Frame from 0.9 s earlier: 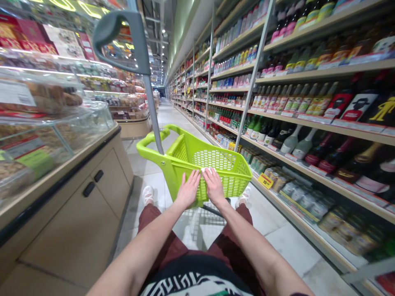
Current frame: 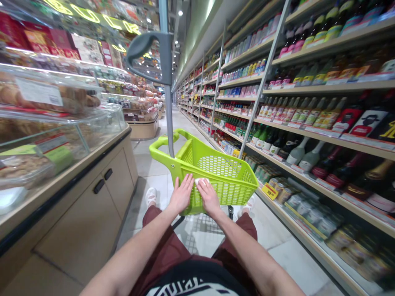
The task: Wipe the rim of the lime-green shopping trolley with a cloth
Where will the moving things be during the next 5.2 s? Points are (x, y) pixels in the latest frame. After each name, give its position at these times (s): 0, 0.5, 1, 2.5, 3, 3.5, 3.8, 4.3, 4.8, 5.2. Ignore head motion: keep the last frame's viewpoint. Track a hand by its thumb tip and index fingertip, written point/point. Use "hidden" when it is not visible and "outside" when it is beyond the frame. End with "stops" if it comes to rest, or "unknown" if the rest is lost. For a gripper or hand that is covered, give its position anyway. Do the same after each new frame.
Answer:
small white cloth: (200, 182) (194, 181) (186, 177) (198, 168) (208, 175) (218, 183) (226, 181) (237, 180) (247, 182) (249, 188)
left hand: (188, 192)/(194, 179) (178, 192)/(184, 177) (171, 193)/(177, 177) unknown
right hand: (204, 192)/(196, 184) (197, 192)/(190, 184) (190, 189)/(182, 182) (202, 182)/(195, 173) (212, 187)/(205, 178) (222, 194)/(214, 185) (230, 192)/(223, 183) (238, 193)/(232, 184) (249, 196)/(243, 185) (252, 202)/(247, 190)

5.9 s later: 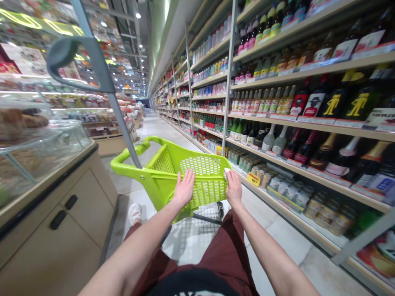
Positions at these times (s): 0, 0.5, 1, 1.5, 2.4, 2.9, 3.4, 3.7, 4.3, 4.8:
lime-green shopping trolley: (178, 173) (176, 176) (175, 179) (178, 181) (164, 186) (159, 193) (167, 195) (169, 189) (163, 187) (163, 187)
small white cloth: (227, 172) (198, 177) (199, 175) (202, 173) (138, 180) (104, 112) (117, 139) (138, 176) (140, 177) (136, 185)
left hand: (188, 188)/(195, 175) (181, 190)/(184, 177) (171, 192)/(173, 176) (162, 193)/(167, 177) (136, 183)/(134, 165) (133, 175)/(120, 156) (131, 180)/(122, 161) (130, 181)/(127, 165) (132, 211)/(127, 192) (138, 214)/(136, 195)
right hand: (231, 185)/(226, 174) (203, 186)/(195, 177) (204, 183)/(198, 174) (205, 180)/(199, 172) (144, 188)/(134, 179) (111, 137)/(97, 132) (133, 154)/(116, 149) (147, 188)/(134, 184) (149, 193)/(135, 188) (144, 199)/(133, 195)

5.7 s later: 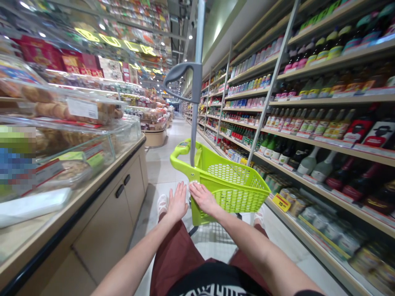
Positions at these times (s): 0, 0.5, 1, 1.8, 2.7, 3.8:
small white cloth: (192, 186) (191, 174) (192, 179) (193, 173) (194, 181) (208, 168)
left hand: (185, 203)/(186, 186) (182, 197)/(182, 181) (183, 198)/(184, 181) (184, 195)/(184, 179) (185, 182)/(186, 166) (191, 173)/(190, 166)
right hand: (195, 197)/(189, 191) (197, 188)/(189, 181) (194, 193)/(187, 187) (197, 187)/(190, 180) (197, 193)/(191, 187) (213, 177)/(205, 169)

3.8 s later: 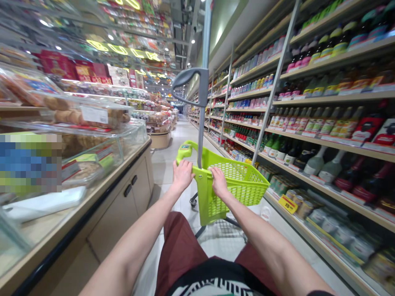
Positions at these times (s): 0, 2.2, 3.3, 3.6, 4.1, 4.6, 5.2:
small white cloth: (210, 169) (234, 163) (223, 160) (221, 166) (210, 161) (204, 158) (206, 160)
left hand: (194, 173)/(193, 167) (215, 170)/(210, 160) (212, 175)/(213, 164) (221, 167)/(221, 154) (207, 167)/(210, 158) stops
right hand: (216, 178)/(208, 170) (236, 164)/(232, 161) (228, 164)/(222, 156) (224, 152)/(222, 145) (233, 161)/(232, 153) (242, 164)/(242, 156) (241, 167)/(242, 157)

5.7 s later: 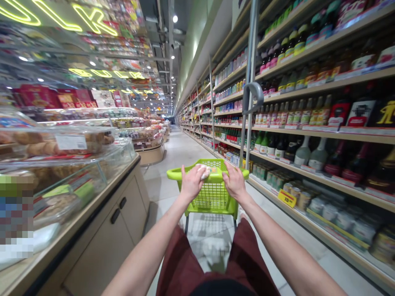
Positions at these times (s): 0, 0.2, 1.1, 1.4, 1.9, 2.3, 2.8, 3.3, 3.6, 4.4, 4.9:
small white cloth: (205, 173) (177, 171) (203, 171) (199, 170) (202, 168) (208, 169) (215, 169) (234, 169) (230, 168) (231, 168) (213, 171)
left hand: (201, 179)/(206, 170) (176, 177)/(178, 168) (199, 177)/(203, 168) (195, 176)/(199, 167) (205, 177)/(204, 162) (190, 180)/(187, 171) (191, 179)/(188, 172) (191, 179)/(188, 172) (192, 180)/(189, 172) (198, 181)/(193, 173) (195, 184)/(193, 173)
right hand: (224, 174)/(224, 163) (224, 174)/(224, 163) (226, 176)/(225, 166) (226, 175)/(225, 167) (200, 174)/(200, 162) (209, 179)/(205, 174) (217, 180)/(211, 171) (235, 177)/(230, 166) (232, 179)/(225, 168) (232, 174)/(227, 164) (219, 184)/(211, 175)

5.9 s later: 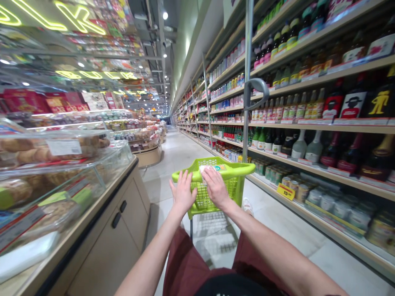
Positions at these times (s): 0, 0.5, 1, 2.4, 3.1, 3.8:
small white cloth: (204, 170) (206, 174) (185, 173) (197, 172) (187, 167) (206, 169)
left hand: (194, 188)/(192, 174) (210, 182)/(210, 166) (186, 181)/(189, 173) (193, 182)/(198, 169) (188, 174)/(186, 162) (191, 183)/(191, 171)
right hand: (211, 184)/(202, 172) (212, 183)/(210, 164) (232, 178)/(229, 163) (236, 182)/(231, 166) (221, 181)/(219, 166) (209, 178)/(201, 175)

